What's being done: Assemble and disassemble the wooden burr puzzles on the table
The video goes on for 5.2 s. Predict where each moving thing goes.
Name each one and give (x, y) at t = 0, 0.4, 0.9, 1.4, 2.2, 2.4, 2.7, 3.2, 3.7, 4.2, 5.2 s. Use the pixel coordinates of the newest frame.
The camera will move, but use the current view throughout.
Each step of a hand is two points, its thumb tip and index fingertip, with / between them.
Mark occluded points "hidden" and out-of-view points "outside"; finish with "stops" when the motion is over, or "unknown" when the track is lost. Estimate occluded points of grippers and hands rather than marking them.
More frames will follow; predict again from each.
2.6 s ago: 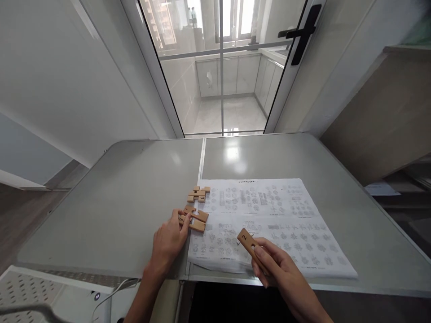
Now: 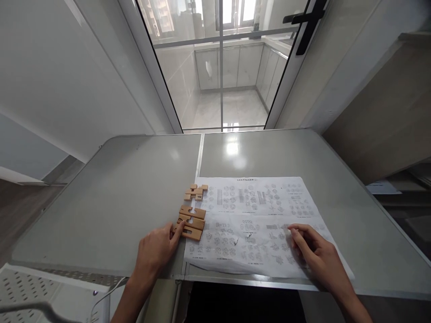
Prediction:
left hand: (182, 225)/(173, 241) (185, 230)/(180, 243) (240, 248)/(228, 262) (239, 244)/(229, 258) (239, 243)/(229, 258) (239, 243)/(229, 258) (239, 243)/(229, 258) (239, 243)/(230, 257) (240, 243)/(230, 258) (239, 246)/(230, 260) (240, 249)/(231, 262)

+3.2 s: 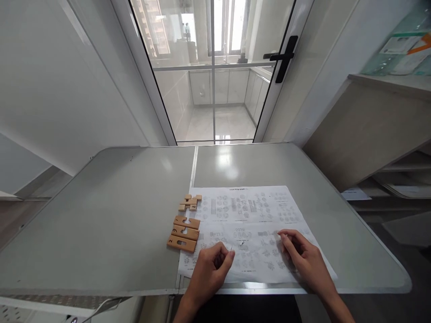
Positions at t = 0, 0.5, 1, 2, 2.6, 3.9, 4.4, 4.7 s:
pale notched wooden block (1): (187, 207) (187, 207) (187, 207) (187, 207) (190, 207) (190, 204) (191, 202) (214, 208)
pale notched wooden block (3): (189, 202) (189, 202) (189, 202) (189, 202) (190, 201) (192, 199) (194, 199) (217, 205)
pale notched wooden block (2): (193, 197) (193, 197) (193, 197) (193, 197) (194, 197) (193, 194) (197, 193) (221, 200)
left hand: (234, 250)/(225, 266) (234, 251)/(226, 267) (234, 254)/(225, 269) (235, 257)/(227, 271) (196, 205)/(183, 193) (202, 198)/(185, 190) (202, 197)/(192, 189) (226, 209)/(216, 192)

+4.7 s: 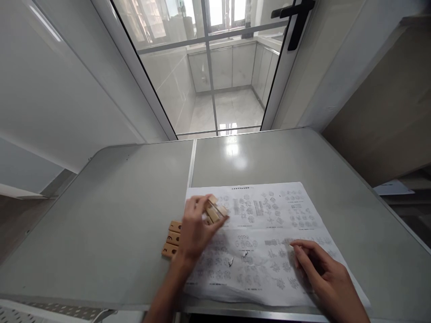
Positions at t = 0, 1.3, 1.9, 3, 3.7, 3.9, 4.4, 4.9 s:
pale notched wooden block (1): (211, 214) (237, 244) (234, 244) (241, 287) (245, 265) (238, 249) (244, 255) (243, 256)
pale notched wooden block (3): (215, 211) (253, 241) (250, 237) (245, 256) (265, 243) (270, 250) (244, 260) (244, 259)
pale notched wooden block (2): (219, 206) (260, 239) (247, 246) stops
left hand: (225, 216)/(214, 196) (249, 265)/(236, 229) (245, 260)/(234, 227) (253, 277)/(241, 235) (242, 277)/(249, 252) (238, 261)/(241, 238) (251, 273)/(248, 249) (249, 274)/(251, 249)
right hand: (295, 250)/(291, 249) (263, 252)/(262, 241) (264, 251)/(254, 241) (248, 291)/(243, 282) (266, 270)/(261, 259) (279, 270)/(274, 270) (255, 269)/(250, 260) (254, 265)/(249, 265)

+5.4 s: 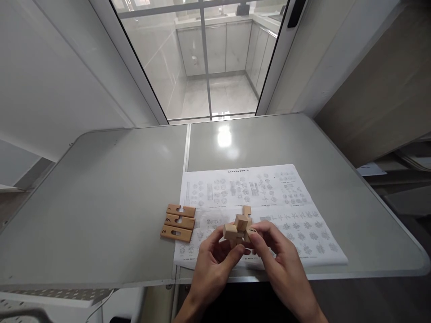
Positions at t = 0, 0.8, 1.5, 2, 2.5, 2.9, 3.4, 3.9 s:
pale notched wooden block (1): (240, 232) (238, 245) (236, 254) (245, 249) (220, 227) (222, 230) (223, 233) (235, 247)
pale notched wooden block (3): (240, 234) (239, 235) (236, 242) (240, 238) (217, 221) (219, 223) (220, 226) (232, 237)
pale notched wooden block (2): (246, 214) (246, 214) (246, 214) (246, 214) (247, 218) (246, 220) (241, 236) (242, 246)
left hand: (246, 243)/(245, 229) (237, 238)/(238, 226) (233, 235)/(236, 236) (259, 278)/(245, 230) (232, 238)/(216, 213) (232, 241)/(216, 216) (234, 246)/(218, 217) (246, 267)/(233, 229)
right hand: (251, 231)/(246, 237) (248, 232)/(244, 241) (243, 237)/(243, 252) (248, 227)/(248, 240) (250, 220)/(254, 215) (249, 226)/(245, 221) (252, 244)/(238, 230) (264, 244)/(243, 253)

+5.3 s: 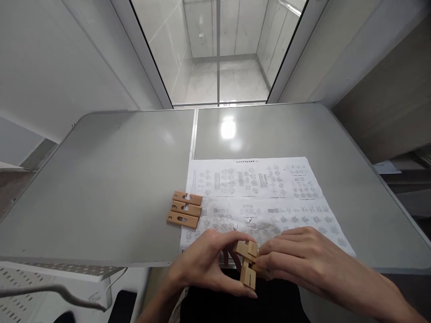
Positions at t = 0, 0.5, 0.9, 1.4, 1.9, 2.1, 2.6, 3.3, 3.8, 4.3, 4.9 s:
pale notched wooden block (1): (249, 267) (245, 269) (247, 277) (254, 265) (256, 255) (257, 258) (258, 259) (256, 259) (250, 243) (248, 244) (243, 248)
pale notched wooden block (3): (247, 250) (243, 251) (247, 257) (252, 245) (256, 243) (257, 246) (257, 247) (258, 249) (249, 235) (246, 236) (245, 251)
pale notched wooden block (2): (261, 269) (258, 273) (262, 281) (267, 270) (271, 258) (271, 262) (273, 265) (270, 260) (259, 246) (256, 247) (250, 247)
left hand: (257, 305)/(258, 250) (253, 314)/(256, 252) outside/(263, 263) (276, 319)/(258, 256) (269, 256)/(258, 265) (274, 260)/(251, 263) (273, 275)/(261, 261) (274, 259)/(257, 260) (259, 223)/(258, 244) (259, 235)/(247, 250) (239, 214)/(253, 267)
right hand: (267, 265)/(260, 268) (272, 269)/(252, 271) (278, 277)/(254, 275) (286, 264)/(269, 264) (266, 268)/(251, 244) (267, 268)/(256, 249) (272, 272)/(268, 260) (269, 262)/(269, 253) (263, 248)/(256, 247) (260, 249)/(251, 248) (256, 237)/(245, 235)

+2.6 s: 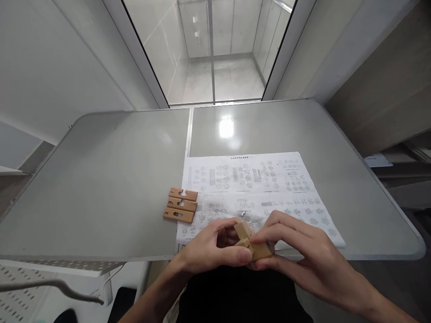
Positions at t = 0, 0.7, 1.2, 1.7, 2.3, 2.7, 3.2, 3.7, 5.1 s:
pale notched wooden block (1): (245, 247) (243, 247) (239, 234) (237, 235) (233, 238) (234, 239) (237, 228) (235, 228) (236, 253)
pale notched wooden block (3): (244, 236) (245, 238) (239, 227) (236, 227) (235, 241) (237, 239) (239, 223) (237, 219) (241, 249)
pale notched wooden block (2): (257, 250) (255, 246) (248, 235) (245, 236) (239, 237) (239, 235) (232, 221) (229, 219) (233, 241)
left hand: (256, 259)/(249, 249) (258, 245)/(246, 249) (247, 215)/(248, 235) (247, 225)/(238, 240) (230, 207)/(243, 256) (223, 211)/(249, 226) (232, 225)/(236, 216) (232, 224)/(236, 218) (247, 301)/(240, 224)
right hand: (258, 259)/(254, 247) (255, 249)/(255, 241) (252, 238)/(245, 236) (248, 239)/(240, 237) (245, 227)/(235, 226) (241, 243)/(234, 239) (243, 229)/(242, 230) (238, 224)/(232, 216) (246, 237)/(233, 244)

